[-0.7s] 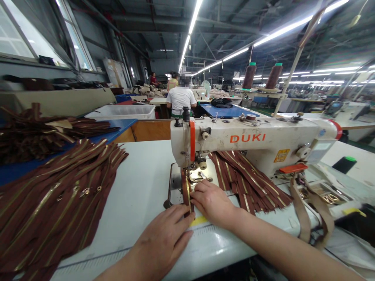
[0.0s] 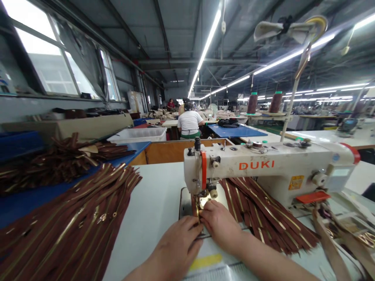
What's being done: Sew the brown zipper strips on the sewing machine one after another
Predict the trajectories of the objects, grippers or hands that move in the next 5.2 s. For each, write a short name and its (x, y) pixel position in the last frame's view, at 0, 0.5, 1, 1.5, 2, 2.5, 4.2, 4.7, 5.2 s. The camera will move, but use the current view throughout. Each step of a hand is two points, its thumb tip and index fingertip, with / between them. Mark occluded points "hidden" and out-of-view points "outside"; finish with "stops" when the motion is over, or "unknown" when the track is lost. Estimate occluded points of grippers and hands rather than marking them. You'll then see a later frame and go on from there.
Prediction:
brown zipper strip with gold teeth: (197, 211) (195, 208) (197, 213) (197, 208) (196, 201) (196, 200) (201, 254) (183, 226) (191, 224)
left hand: (197, 240)/(205, 229) (192, 243)/(202, 231) (194, 248)/(200, 229) (195, 239)/(199, 224) (195, 222)/(198, 211) (195, 217)/(198, 207) unknown
right hand: (201, 218)/(202, 223) (202, 225)/(200, 227) (206, 233)/(205, 235) (207, 230)/(205, 231) (205, 217)/(203, 218) (205, 216)/(206, 220) (211, 235)/(213, 242) (190, 222)/(188, 224) (192, 215)/(191, 221)

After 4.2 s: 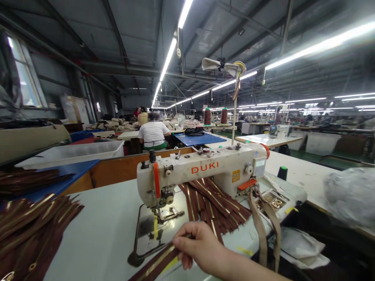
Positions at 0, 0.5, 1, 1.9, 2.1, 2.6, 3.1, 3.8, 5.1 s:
brown zipper strip with gold teeth: (155, 265) (141, 249) (150, 244) outside outside outside outside (150, 250) outside
right hand: (165, 242)/(170, 250) (149, 242)/(146, 244) (152, 233)/(150, 241) (166, 236)/(162, 241) (166, 235)/(163, 242) (169, 235)/(166, 239) (168, 235)/(166, 239) (167, 232)/(165, 237) (167, 229)/(163, 231)

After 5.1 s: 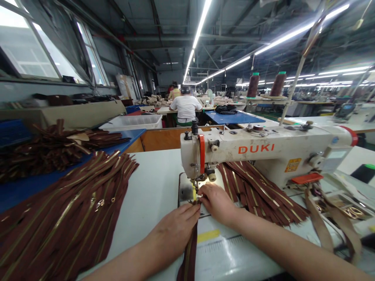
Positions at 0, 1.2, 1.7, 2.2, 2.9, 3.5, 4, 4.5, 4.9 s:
brown zipper strip with gold teeth: (190, 251) (204, 250) (204, 247) (203, 243) (202, 239) (203, 245) (201, 248) (206, 242) (206, 237)
left hand: (190, 226)/(201, 215) (194, 206)/(201, 199) (194, 208)/(202, 202) (194, 205)/(203, 199) (194, 206)/(201, 199) (194, 207)/(202, 202) (193, 217)/(202, 208) (207, 266)/(216, 250) (208, 256)/(216, 251)
right hand: (203, 198)/(200, 199) (203, 208)/(204, 213) (203, 211)/(205, 216) (203, 209)/(205, 214) (203, 208)/(204, 212) (205, 208)/(203, 210) (209, 212)/(205, 215) (214, 231)/(210, 239) (213, 232)/(209, 237)

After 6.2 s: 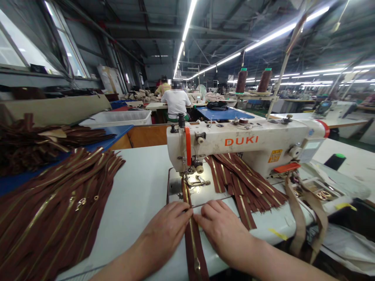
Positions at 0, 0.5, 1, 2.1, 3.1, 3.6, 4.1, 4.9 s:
brown zipper strip with gold teeth: (193, 234) (193, 234) (193, 234) (187, 221) (185, 219) (110, 215) outside hidden
left hand: (185, 219)/(196, 216) (185, 219)/(195, 217) (185, 220)/(195, 219) (183, 198)/(189, 194) (186, 205)/(188, 194) unknown
right hand: (202, 227)/(195, 221) (200, 226)/(197, 227) (200, 227)/(196, 225) (193, 199)/(192, 199) (194, 198)/(191, 200) (195, 201)/(187, 206) (197, 200)/(188, 206) (242, 179)/(237, 176)

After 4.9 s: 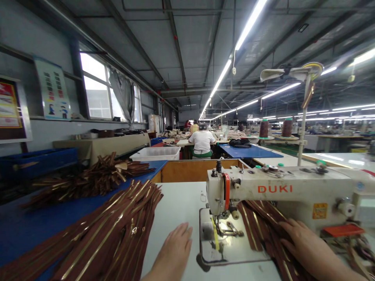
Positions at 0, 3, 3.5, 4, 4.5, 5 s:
brown zipper strip with gold teeth: hidden outside (239, 277) (207, 258) (216, 257) (219, 258)
right hand: (284, 234)/(277, 228) (279, 272)/outside unknown

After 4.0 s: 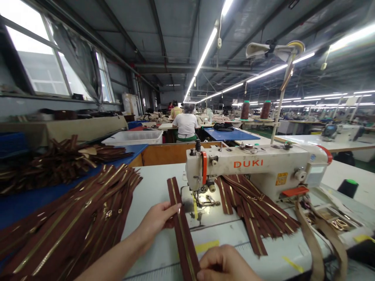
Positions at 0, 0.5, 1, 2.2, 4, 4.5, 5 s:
brown zipper strip with gold teeth: (183, 229) (193, 227) (196, 227) (195, 227) (195, 208) (195, 209) (198, 210)
left hand: (184, 204)/(181, 213) (188, 206)/(191, 198) (193, 223)/(196, 211) (194, 222)/(199, 217) (194, 212)/(199, 208) (196, 217)/(198, 209) (199, 218)/(200, 209)
right hand: (196, 272)/(200, 280) (198, 232)/(199, 237) (201, 228)/(201, 232) (204, 230)/(196, 230) (197, 195)/(197, 195) (195, 196)/(194, 197) unknown

